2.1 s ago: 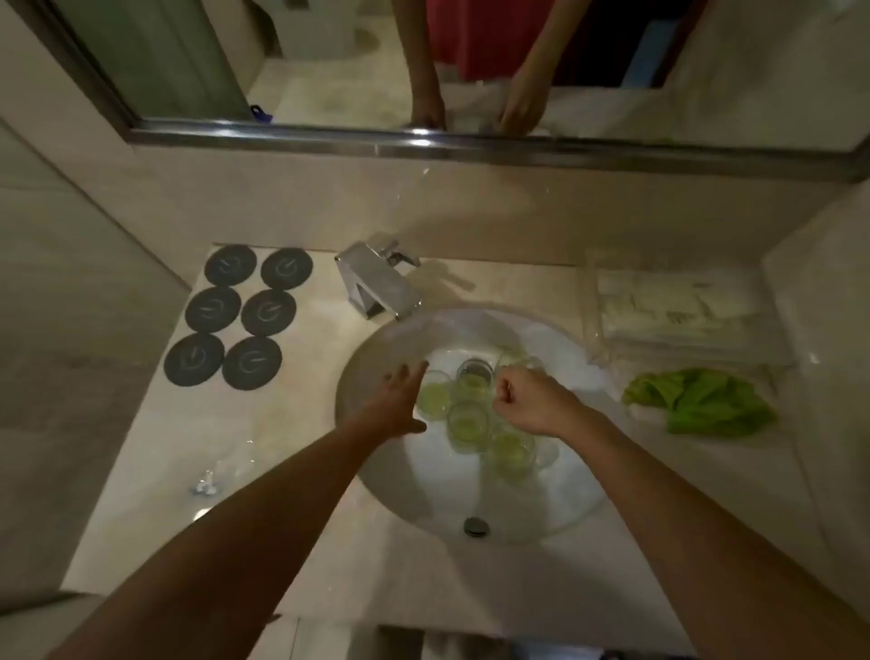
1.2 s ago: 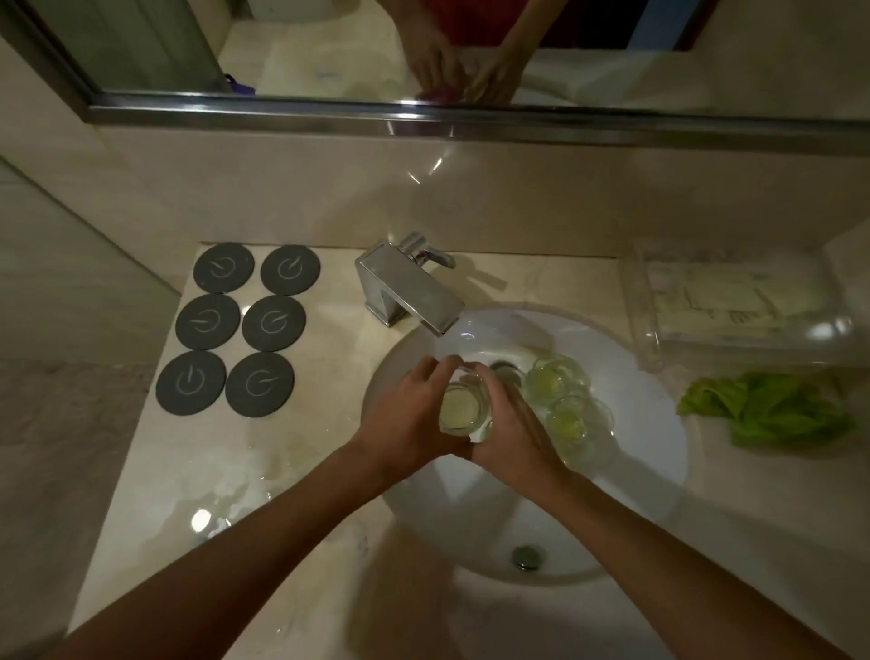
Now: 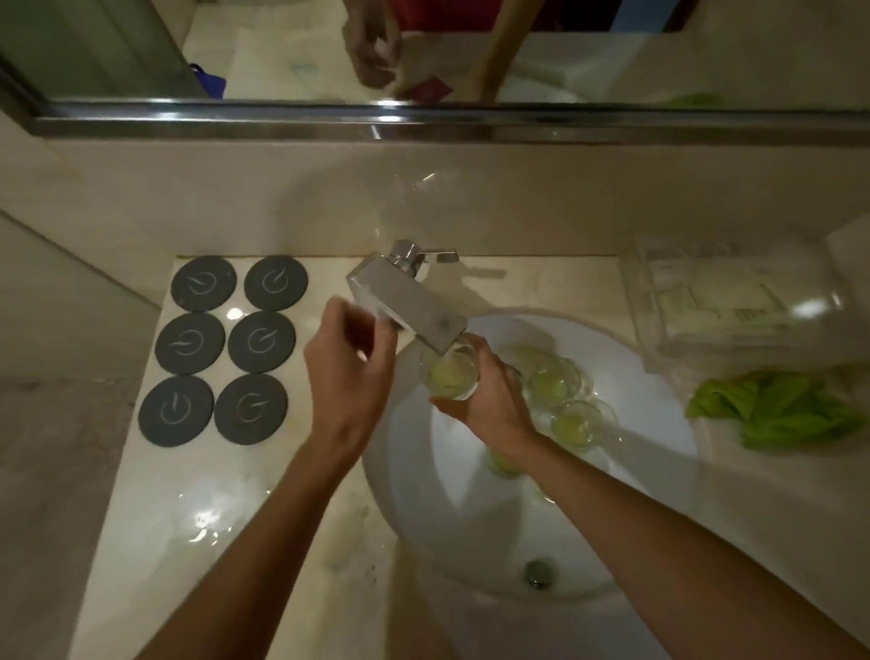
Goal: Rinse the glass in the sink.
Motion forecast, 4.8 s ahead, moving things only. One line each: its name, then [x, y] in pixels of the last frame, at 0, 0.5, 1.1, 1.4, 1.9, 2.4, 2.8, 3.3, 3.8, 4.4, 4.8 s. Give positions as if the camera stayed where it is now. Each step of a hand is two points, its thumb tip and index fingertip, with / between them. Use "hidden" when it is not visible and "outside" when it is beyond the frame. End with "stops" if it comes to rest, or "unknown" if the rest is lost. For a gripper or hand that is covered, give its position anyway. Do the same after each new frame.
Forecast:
clear drinking glass: [450, 370] [458, 379] [442, 400] [449, 369] [436, 371] [436, 370] [436, 375] [440, 376] [449, 372] [439, 401] [437, 380]
left hand: [383, 317]/[378, 326] [426, 369]/[434, 359] [433, 373]/[428, 383] [440, 387]/[453, 371] [431, 379]/[426, 360] [430, 360]/[416, 352] [425, 364]/[433, 361] [429, 375]/[431, 350] [446, 358]/[461, 386] [447, 370]/[433, 372] [465, 377]/[440, 349]
right hand: [430, 399]/[462, 338] [451, 417]/[462, 346] [438, 440]/[440, 367] [426, 398]/[456, 343] [432, 386]/[436, 351] [433, 375]/[419, 379] [451, 349]/[445, 350] [459, 384]/[452, 392] [420, 411]/[451, 362] [419, 411]/[424, 396] [420, 424]/[429, 356]

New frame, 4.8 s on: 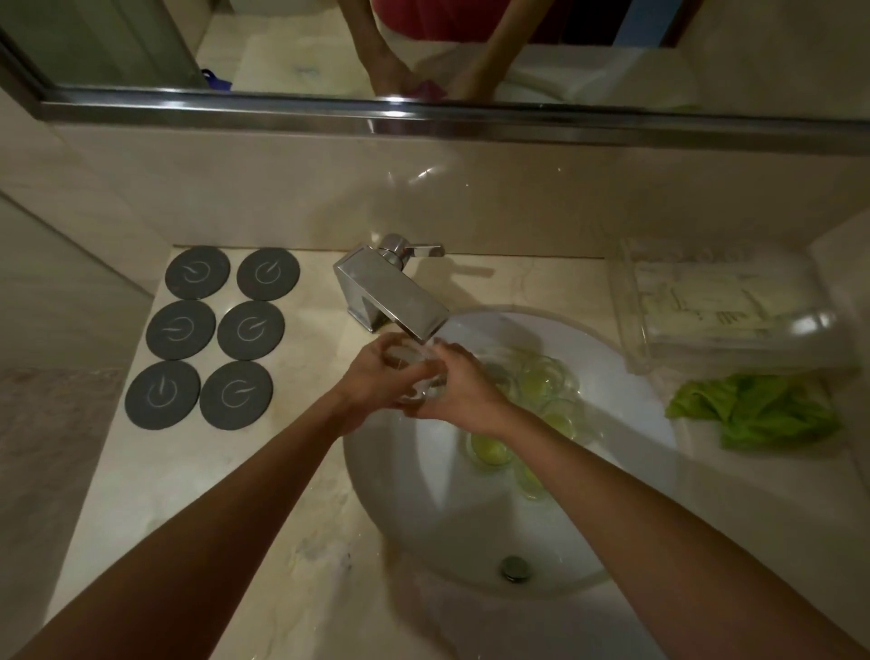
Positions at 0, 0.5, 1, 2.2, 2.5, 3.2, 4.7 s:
clear drinking glass: [417, 372] [422, 356] [415, 358] [432, 387] [439, 365] [429, 384] [431, 360]
left hand: [444, 368]/[421, 342] [418, 338]/[411, 336] [436, 350]/[413, 337] [425, 359]/[426, 357] [433, 378]/[439, 358] [411, 365]/[421, 360] [419, 355]/[422, 352]
right hand: [399, 415]/[412, 349] [433, 376]/[424, 341] [434, 325]/[430, 317] [429, 380]/[429, 387] [432, 358]/[434, 357] [423, 356]/[420, 377] [432, 375]/[423, 358]

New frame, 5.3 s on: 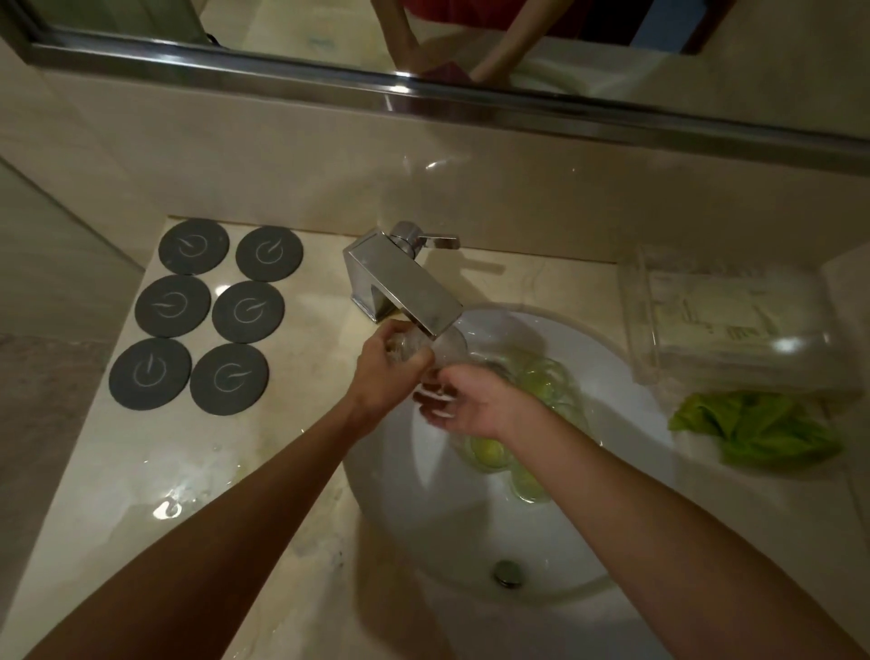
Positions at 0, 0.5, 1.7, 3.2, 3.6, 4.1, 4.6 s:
left hand: [433, 348]/[422, 331] [431, 354]/[416, 336] [443, 338]/[425, 334] [448, 390]/[434, 353] [453, 382]/[435, 355] [429, 402]/[428, 343] [381, 338]/[407, 342]
right hand: [426, 380]/[421, 370] [420, 370]/[416, 370] [462, 319]/[420, 347] [446, 317]/[418, 340] [420, 341]/[426, 351] [416, 379]/[445, 321] [405, 380]/[446, 335]

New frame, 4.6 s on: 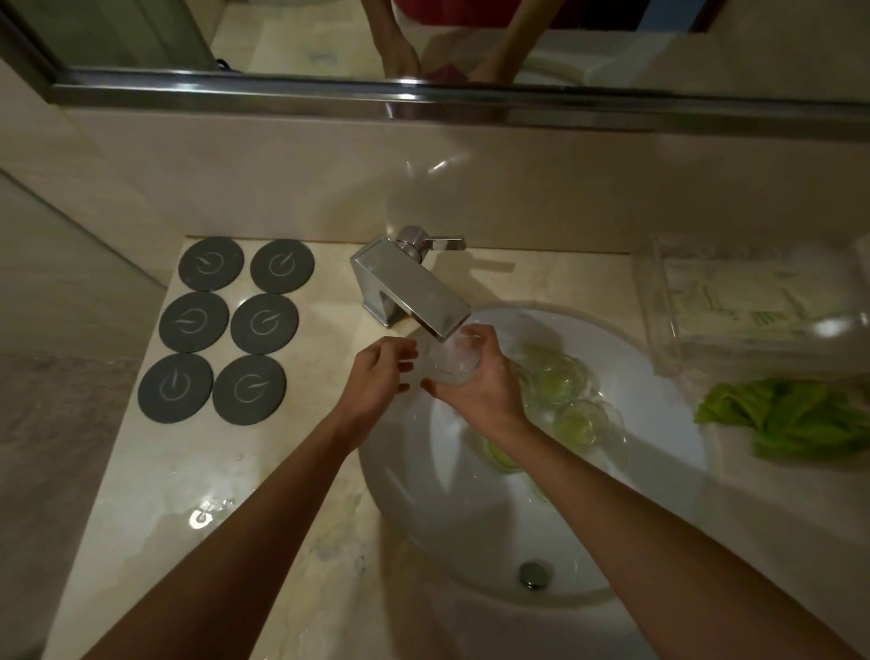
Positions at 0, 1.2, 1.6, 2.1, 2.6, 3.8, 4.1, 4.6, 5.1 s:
clear drinking glass: [450, 355] [419, 427] [288, 436] stops
clear drinking glass: hidden [511, 390] [511, 390] [511, 390] [512, 391] [448, 356] [459, 358] [459, 371] [444, 395]
left hand: [392, 343]/[419, 346] [353, 396]/[359, 387] [273, 467]/[262, 444] [240, 427]/[241, 415] [468, 414]/[469, 397] [430, 359]/[439, 356] [438, 352]/[441, 356] [436, 361]/[434, 355] [422, 358]/[438, 363]
right hand: [418, 384]/[457, 336] [404, 390]/[416, 420] [269, 472]/[285, 384] [312, 471]/[330, 377] [549, 400]/[516, 365] [428, 384]/[453, 331] [432, 390]/[460, 337] [433, 394]/[464, 353] [429, 363]/[424, 374]

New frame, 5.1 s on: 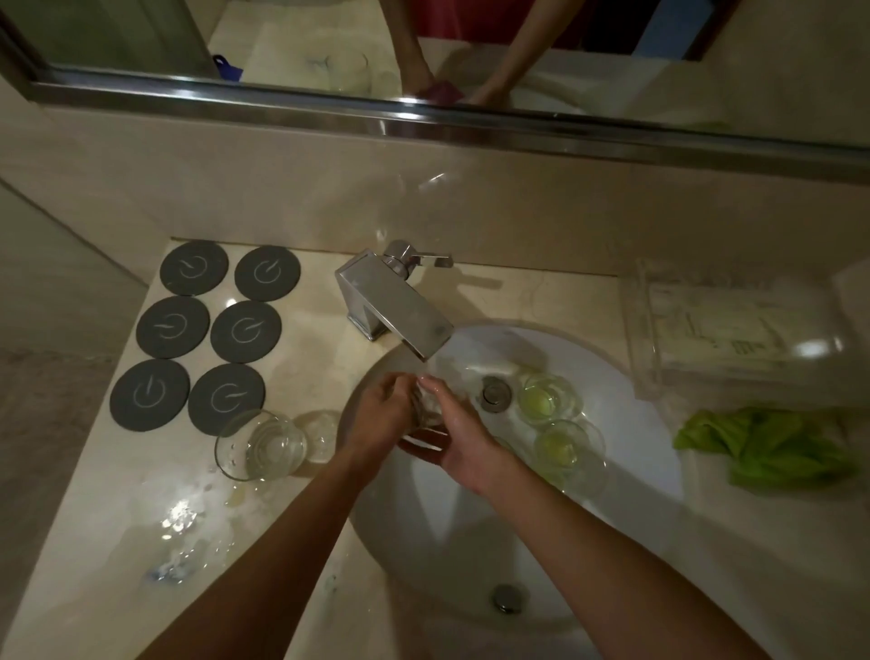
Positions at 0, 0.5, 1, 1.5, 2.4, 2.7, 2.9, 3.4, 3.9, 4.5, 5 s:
clear drinking glass: [427, 411] [427, 383] [425, 379] [421, 371] [423, 374] [425, 378] [424, 375] [422, 384] [427, 372] [439, 376] [436, 384]
left hand: [405, 375]/[421, 379] [447, 417]/[422, 369] [439, 366]/[419, 365] [452, 392]/[431, 355] [442, 404]/[437, 381] [442, 414]/[426, 364] [433, 404]/[418, 359] [444, 416]/[412, 361] [409, 373]/[430, 369] [429, 372]/[441, 349] [427, 391]/[435, 359]
right hand: [412, 380]/[407, 389] [438, 352]/[414, 376] [431, 352]/[434, 359] [431, 351]/[452, 373] [419, 365]/[460, 376] [438, 379]/[440, 352] [435, 356]/[440, 346] [441, 408]/[427, 400] [432, 369]/[432, 363] [442, 362]/[448, 353] [425, 371]/[426, 370]

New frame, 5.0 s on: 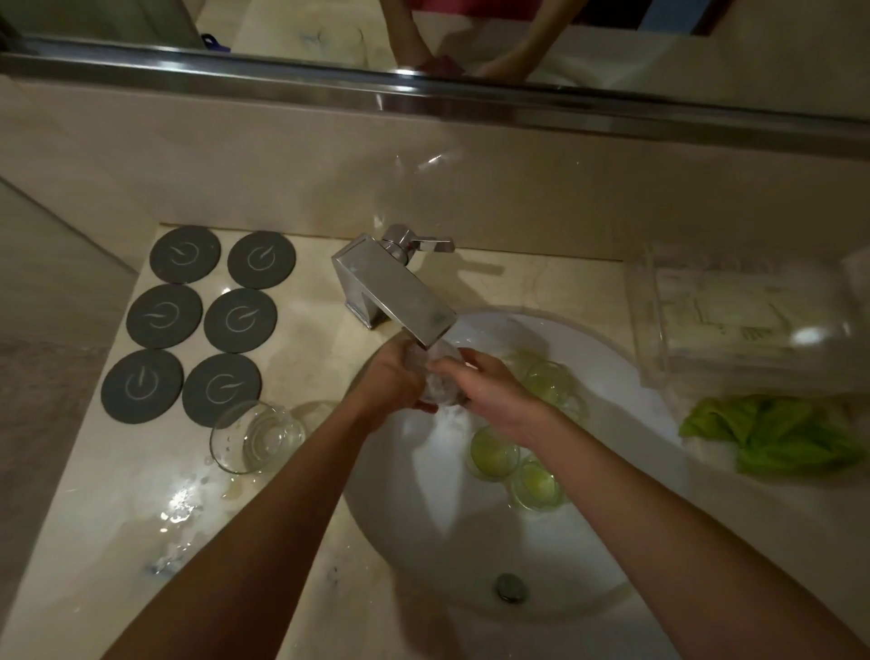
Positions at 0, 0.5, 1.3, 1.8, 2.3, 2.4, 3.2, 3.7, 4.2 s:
clear drinking glass: [436, 373] [436, 379] [433, 374] [431, 369] [435, 365] [436, 363] [432, 374] [432, 385] [426, 413]
left hand: [428, 380]/[436, 347] [412, 341]/[413, 338] [433, 350]/[427, 353] [429, 348]/[414, 342] [448, 334]/[421, 332] [442, 338]/[421, 336] [391, 355]/[419, 372] [388, 363]/[419, 366] [403, 378]/[416, 384]
right hand: [425, 360]/[427, 359] [432, 353]/[433, 373] [421, 391]/[424, 355] [427, 376]/[416, 376] [452, 348]/[445, 352] [435, 378]/[420, 384] [401, 403]/[443, 354] [398, 418]/[441, 365] [417, 384]/[412, 412]

